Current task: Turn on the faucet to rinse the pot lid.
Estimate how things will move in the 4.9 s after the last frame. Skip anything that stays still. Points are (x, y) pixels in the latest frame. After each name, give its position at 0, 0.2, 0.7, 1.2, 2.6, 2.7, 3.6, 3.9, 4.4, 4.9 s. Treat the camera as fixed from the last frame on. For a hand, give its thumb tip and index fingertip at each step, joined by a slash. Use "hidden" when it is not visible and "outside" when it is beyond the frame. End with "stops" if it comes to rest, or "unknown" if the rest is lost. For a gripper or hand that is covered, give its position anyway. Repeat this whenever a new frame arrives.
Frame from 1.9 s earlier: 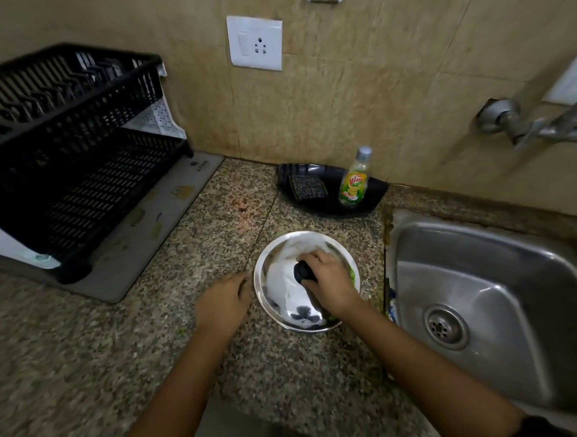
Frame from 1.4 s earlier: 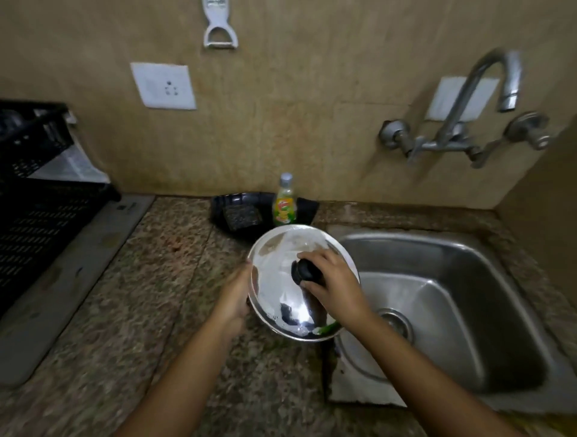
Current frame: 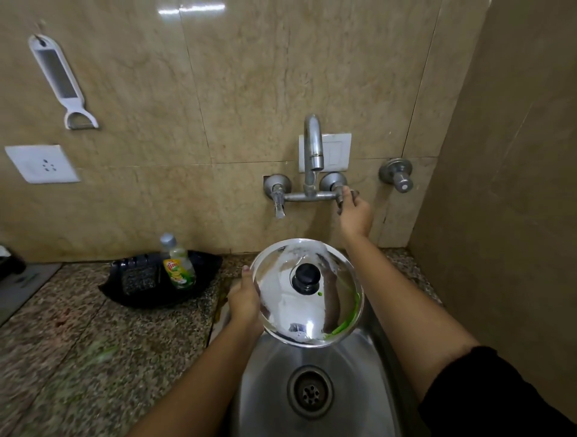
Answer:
steel pot lid with black knob: (307, 292) (310, 290) (318, 287) (325, 287) (314, 289) (317, 294) (306, 288) (305, 284) (306, 290) (303, 322)
left hand: (248, 266)/(263, 276) (252, 263)/(270, 275) (263, 258)/(282, 272) (272, 254)/(290, 264) (265, 256)/(279, 270) (266, 255)/(279, 272) (256, 258)/(270, 275) (253, 257)/(268, 270) (255, 262)/(269, 278) (233, 309)/(259, 333)
right hand: (346, 186)/(336, 202) (349, 186)/(340, 205) (292, 252)/(301, 232) (294, 263)/(298, 238) (320, 249)/(311, 234) (308, 248)/(299, 235) (338, 279)/(333, 254) (335, 287)/(330, 262) (309, 337)/(297, 301) (324, 301)/(320, 293)

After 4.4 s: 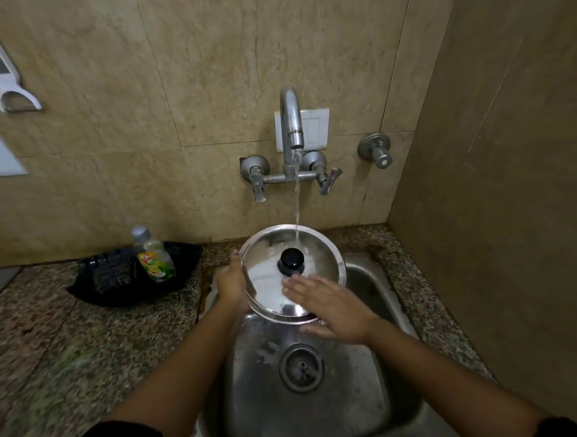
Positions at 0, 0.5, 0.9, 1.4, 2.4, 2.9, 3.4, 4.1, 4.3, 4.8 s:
steel pot lid with black knob: (292, 274) (291, 305) (293, 318) (305, 286) (304, 276) (306, 280) (308, 279) (303, 299) (304, 296) (302, 286)
left hand: (238, 249)/(253, 265) (219, 299)/(247, 321) (246, 303)/(260, 312) (254, 269)/(267, 281) (252, 257)/(272, 270) (252, 260)/(272, 272) (255, 258)/(274, 270) (276, 272)/(277, 268) (277, 266)/(276, 264) (276, 255)/(277, 251)
right hand: (299, 320)/(284, 286) (311, 283)/(307, 276) (320, 303)/(325, 302) (278, 306)/(265, 276) (282, 300)/(271, 269) (279, 304)/(268, 273) (273, 295)/(262, 266) (271, 240)/(275, 248) (292, 235)/(293, 242) (294, 225)/(288, 227)

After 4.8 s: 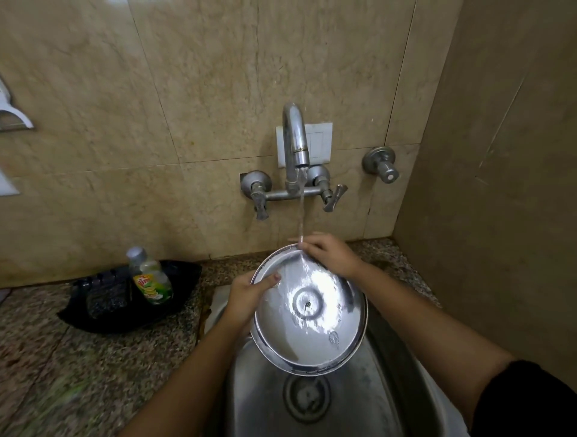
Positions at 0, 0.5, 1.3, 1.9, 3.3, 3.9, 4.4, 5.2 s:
steel pot lid with black knob: (308, 309) (304, 300) (304, 306) (297, 290) (299, 293) (299, 299) (298, 294) (308, 295)
left hand: (280, 276)/(281, 272) (274, 277)/(275, 277) (277, 270)/(277, 269) (268, 269)/(269, 267) (275, 259)/(276, 262) (278, 265)/(283, 267) (255, 254)/(269, 267) (256, 256)/(270, 273)
right hand: (298, 244)/(292, 246) (310, 237)/(315, 253) (283, 242)/(295, 251) (302, 229)/(312, 241) (308, 233)/(303, 227) (297, 238)/(292, 234) (342, 256)/(339, 256) (276, 255)/(290, 222)

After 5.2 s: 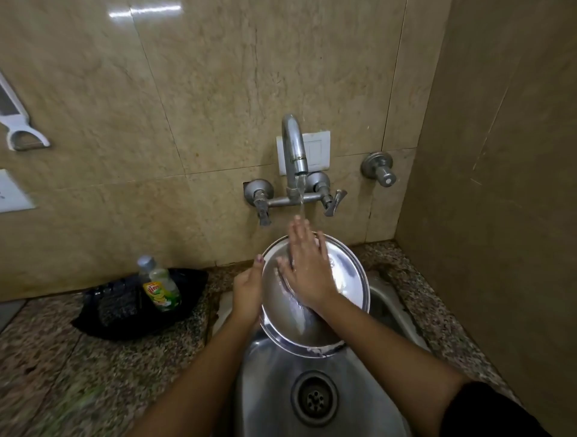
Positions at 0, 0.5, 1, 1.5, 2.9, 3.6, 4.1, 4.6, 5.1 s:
steel pot lid with black knob: (312, 295) (299, 284) (303, 275) (302, 281) (303, 297) (310, 266) (293, 269) (307, 271) (293, 282)
left hand: (261, 258)/(275, 274) (248, 251)/(262, 270) (249, 260)/(275, 269) (261, 245)/(263, 266) (279, 255)/(283, 265) (271, 246)/(280, 260) (257, 251)/(268, 259) (263, 246)/(279, 261) (250, 263)/(268, 272)
right hand: (280, 257)/(293, 224) (314, 336)/(302, 294) (317, 245)/(313, 251) (321, 222)/(319, 227) (291, 235)/(285, 227) (309, 261)/(314, 234) (297, 240)/(296, 245) (269, 267)/(270, 237) (313, 279)/(304, 265)

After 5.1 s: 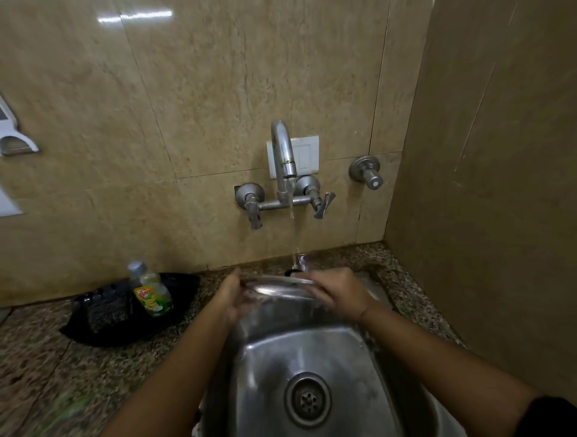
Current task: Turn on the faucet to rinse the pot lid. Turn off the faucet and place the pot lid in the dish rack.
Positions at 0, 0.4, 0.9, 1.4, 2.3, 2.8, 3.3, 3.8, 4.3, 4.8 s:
steel pot lid with black knob: (284, 287) (288, 280) (297, 283) (292, 277) (291, 285) (286, 284) (258, 278) (17, 258) outside outside
left hand: (241, 268)/(259, 276) (241, 264)/(258, 266) (246, 261)/(264, 269) (244, 248)/(256, 252) (247, 260)/(250, 278) (235, 269)/(244, 271) (185, 272)/(193, 263) outside outside outside
right hand: (303, 283)/(294, 270) (320, 245)/(318, 249) (263, 318)/(254, 279) (311, 276)/(309, 269) (314, 203)/(318, 203) (324, 255)/(315, 259) (291, 236)/(286, 250) (90, 233)/(74, 245) outside outside

